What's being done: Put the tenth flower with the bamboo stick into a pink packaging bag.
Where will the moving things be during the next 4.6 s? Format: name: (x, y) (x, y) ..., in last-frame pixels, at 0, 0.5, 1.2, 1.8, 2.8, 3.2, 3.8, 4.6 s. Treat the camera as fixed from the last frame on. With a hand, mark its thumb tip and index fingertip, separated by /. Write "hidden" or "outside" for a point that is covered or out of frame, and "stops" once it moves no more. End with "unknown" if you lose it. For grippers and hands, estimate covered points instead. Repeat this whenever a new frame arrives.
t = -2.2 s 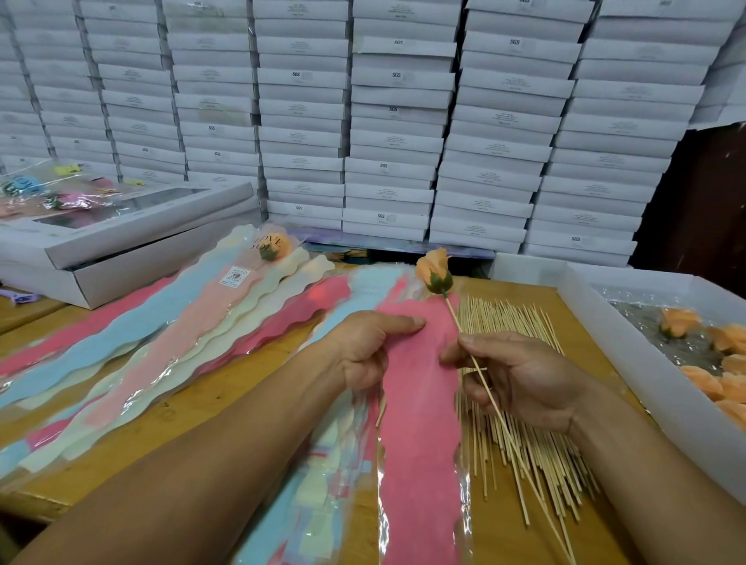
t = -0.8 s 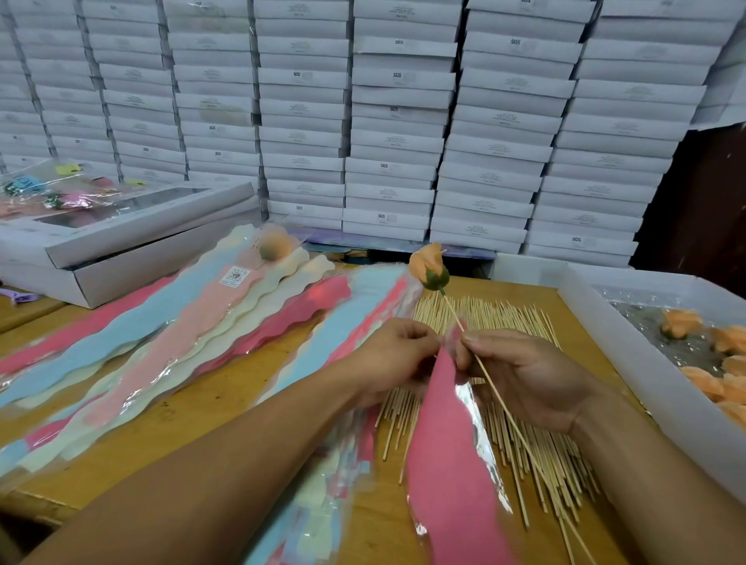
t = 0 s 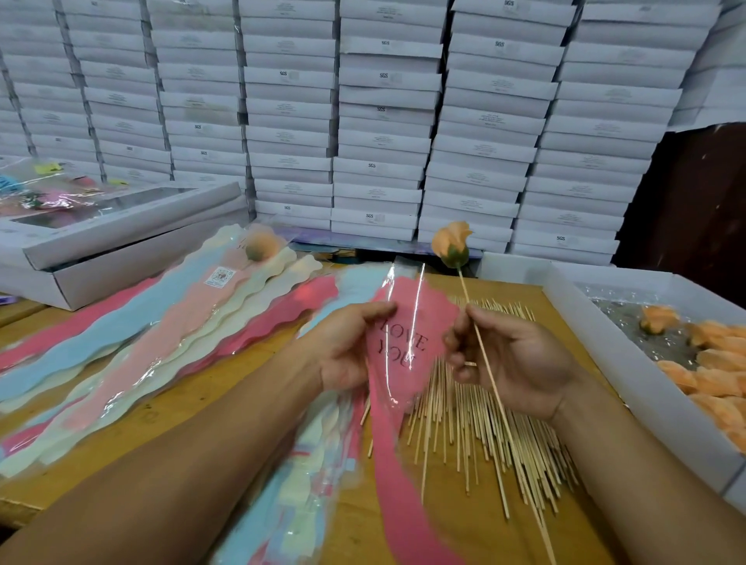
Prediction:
orange flower on a bamboo stick: (452, 246) (488, 256) (480, 269) (486, 274) (546, 216) (495, 204) (493, 198) (478, 200)
pink LOVE YOU packaging bag: (393, 448) (367, 463) (385, 470) (386, 502) (388, 509) (389, 505) (393, 508) (393, 513)
left hand: (400, 312)/(418, 324) (398, 324)/(414, 330) (397, 355)/(403, 355) (399, 392)/(395, 389) (395, 412)/(400, 410) stops
right hand: (464, 309)/(459, 332) (475, 303)/(462, 318) (472, 318)/(457, 321) (474, 322)/(452, 327) (497, 251)/(487, 253) (466, 246)/(457, 250) (470, 242)/(460, 246) (465, 243)/(456, 251)

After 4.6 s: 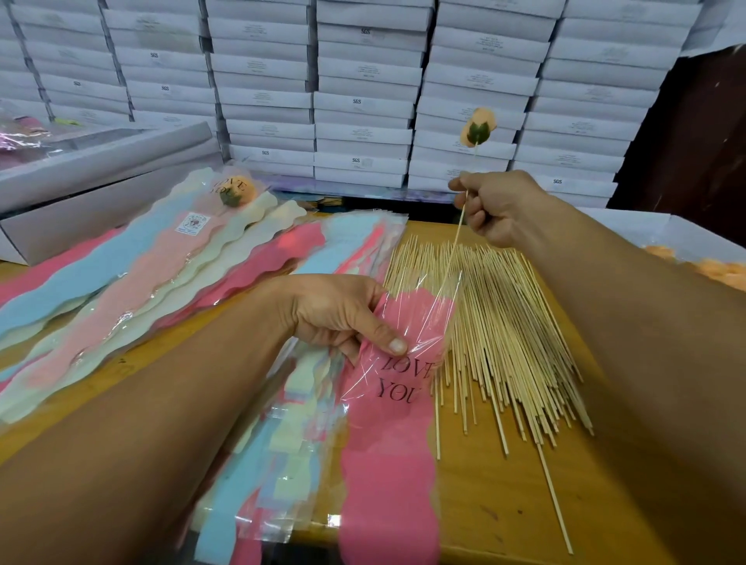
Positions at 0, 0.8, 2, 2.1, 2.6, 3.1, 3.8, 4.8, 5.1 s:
orange flower on a bamboo stick: (478, 128) (437, 175) (507, 142) (515, 146) (520, 150) (514, 153) (548, 131) (519, 126) (531, 125)
pink LOVE YOU packaging bag: (390, 454) (356, 418) (338, 398) (345, 407) (307, 422) (294, 432) (317, 428) (346, 445) (334, 444)
left hand: (395, 355)/(397, 358) (401, 285)/(408, 288) (391, 256)/(397, 261) (392, 259)/(397, 267) (395, 288)/(403, 289) (397, 298)/(429, 268) (394, 294)/(406, 290) (397, 302)/(404, 309) (396, 306)/(402, 308)
right hand: (462, 180)/(452, 188) (423, 232)/(405, 234) (461, 228)/(440, 233) (465, 229)/(444, 233) (484, 188)/(475, 194) (480, 183)/(473, 190) (499, 175)/(489, 174) (478, 170)/(468, 173) (486, 173)/(478, 172)

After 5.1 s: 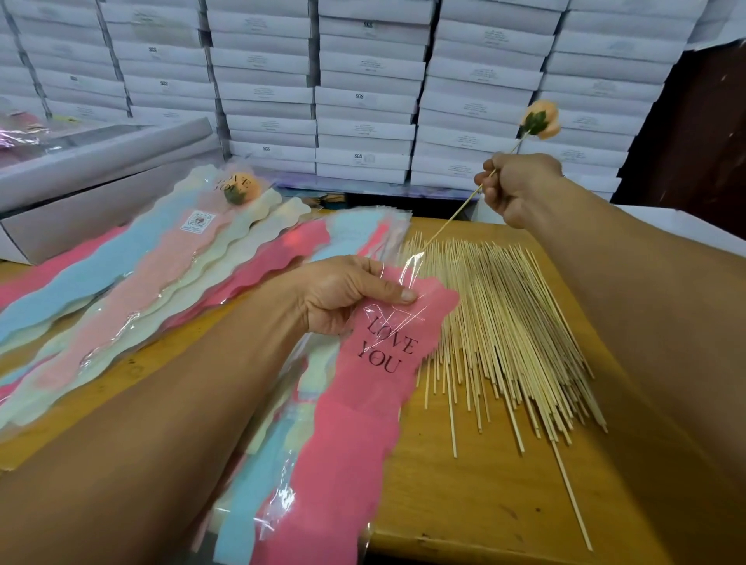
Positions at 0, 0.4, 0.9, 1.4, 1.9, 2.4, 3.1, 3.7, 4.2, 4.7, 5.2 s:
orange flower on a bamboo stick: (540, 120) (533, 118) (506, 125) (466, 118) (435, 161) (461, 169) (488, 213) (433, 201) (438, 217) (429, 236) (422, 255)
pink LOVE YOU packaging bag: (347, 443) (345, 438) (353, 444) (366, 423) (363, 411) (361, 413) (365, 418) (379, 409) (361, 414) (341, 417) (349, 418)
left hand: (407, 304)/(413, 306) (408, 303)/(415, 300) (411, 301)/(413, 301) (408, 280)/(414, 280) (406, 263)/(417, 261) (407, 268)/(412, 272) (414, 271)/(421, 274) (415, 258)/(425, 262) (426, 284)/(436, 275) (417, 257)/(424, 265) (389, 240)/(407, 252)
right hand: (494, 169)/(486, 168) (492, 163)/(484, 166) (467, 172)/(460, 181) (432, 190)/(424, 202) (414, 242)/(404, 225) (436, 213)/(425, 220) (477, 216)/(442, 225) (415, 227)/(393, 226) (445, 207)/(421, 221) (432, 233)/(417, 234) (455, 203)/(430, 246)

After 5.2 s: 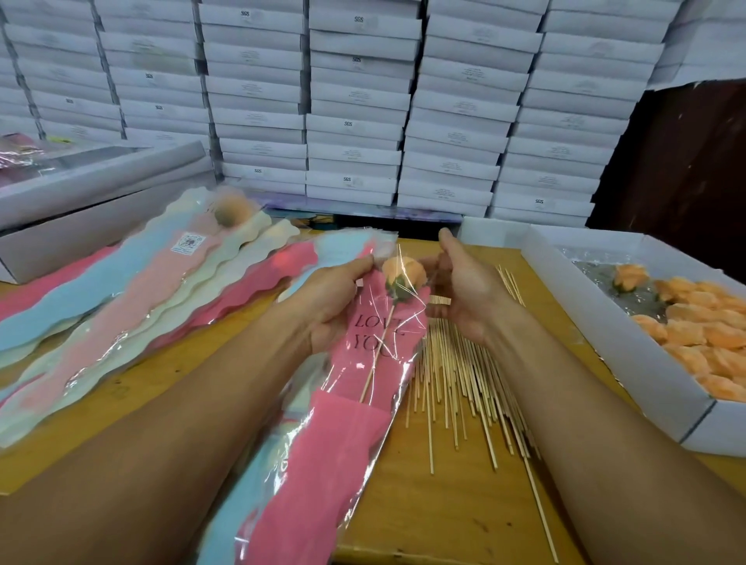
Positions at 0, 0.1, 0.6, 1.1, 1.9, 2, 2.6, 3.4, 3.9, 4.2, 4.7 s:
orange flower on a bamboo stick: (403, 277) (399, 277) (397, 279) (397, 295) (419, 291) (422, 290) (398, 240) (362, 185) (437, 181) (428, 178) (331, 135)
pink LOVE YOU packaging bag: (332, 437) (328, 432) (325, 433) (311, 435) (335, 425) (341, 425) (347, 390) (336, 352) (362, 308) (360, 305) (260, 268)
left hand: (372, 263)/(390, 274) (371, 260)/(394, 271) (369, 274)/(383, 288) (375, 273)/(392, 290) (407, 290)/(424, 303) (413, 295)/(425, 303) (388, 303)/(394, 295) (353, 257)/(359, 254) (357, 333)/(348, 335) (356, 367)/(341, 365) (234, 342)/(223, 334)
right hand: (434, 229)/(411, 269) (440, 225)/(409, 272) (405, 261)/(392, 266) (416, 236)/(401, 266) (435, 251)/(430, 259) (438, 250)/(433, 257) (458, 251)/(439, 273) (329, 372)/(334, 390) (353, 320)/(350, 332) (347, 320)/(347, 336) (338, 345)/(337, 352)

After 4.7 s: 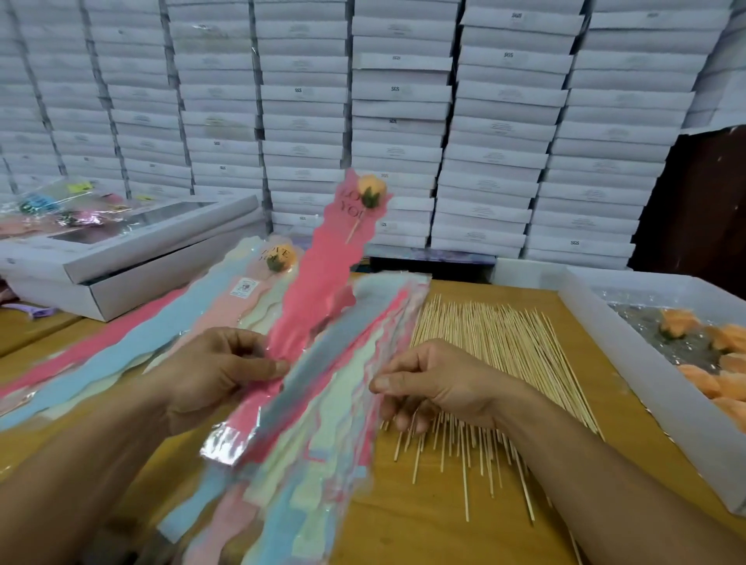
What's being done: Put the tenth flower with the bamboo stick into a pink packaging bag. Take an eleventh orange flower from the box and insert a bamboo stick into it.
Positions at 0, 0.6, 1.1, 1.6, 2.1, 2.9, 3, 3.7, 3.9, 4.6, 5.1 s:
orange flower on a bamboo stick: (371, 192) (250, 235) (230, 249) stops
pink LOVE YOU packaging bag: (307, 312) (187, 322) (171, 340) (193, 319) stops
orange flower head: (678, 323) (678, 323) (678, 323) (678, 323) (678, 323) (683, 327) (679, 330) hidden hidden (510, 322) (468, 304)
left hand: (284, 380)/(275, 372) (170, 373)/(147, 383) (160, 363)/(95, 385) (333, 342)/(317, 356) (472, 335)/(461, 337) (474, 327)/(461, 338) (477, 326)/(463, 338) (486, 332)/(471, 343) (485, 331)/(471, 343) (521, 342)/(504, 315) (475, 308)/(476, 311)
right hand: (376, 386)/(374, 392) (380, 395)/(378, 403) (409, 347)/(401, 355) (465, 323)/(460, 330) (490, 332)/(489, 345) (685, 320)/(702, 315) (673, 329)/(694, 327) (669, 332)/(677, 330) (676, 326)/(689, 318) (495, 322)/(511, 329) (496, 311)/(499, 335)

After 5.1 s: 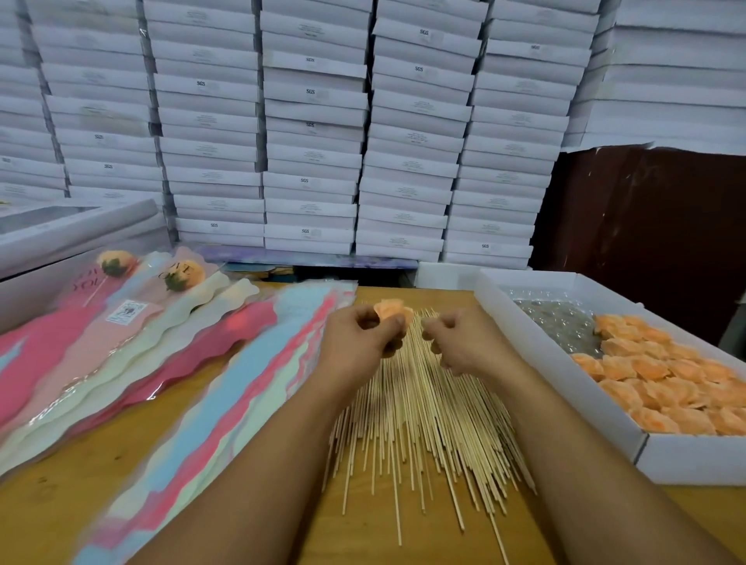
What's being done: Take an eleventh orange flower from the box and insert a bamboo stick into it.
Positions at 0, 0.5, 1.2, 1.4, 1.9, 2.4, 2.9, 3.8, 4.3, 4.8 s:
orange flower head: (392, 313) (366, 307) (357, 304) (347, 298) (342, 284) (344, 282) (345, 280) (346, 284) (345, 282) (345, 289)
thin bamboo stick: hidden hidden (459, 425) (451, 420) (449, 433) (445, 420) (445, 418) (448, 425) (444, 428) (448, 433)
left hand: (400, 317)/(400, 319) (370, 304)/(374, 311) (358, 295)/(366, 304) (346, 288)/(358, 298) (341, 270)/(356, 278) (345, 265)/(358, 272) (345, 266)/(360, 273) (348, 270)/(362, 275) (350, 270)/(357, 278) (350, 283)/(351, 288)
right hand: (420, 317)/(424, 340) (427, 355)/(420, 354) (430, 366)/(417, 360) (425, 358)/(404, 358) (384, 352)/(355, 365) (389, 345)/(358, 356) (389, 346)/(358, 358) (388, 346)/(359, 355) (388, 348)/(359, 359) (390, 351)/(361, 366)

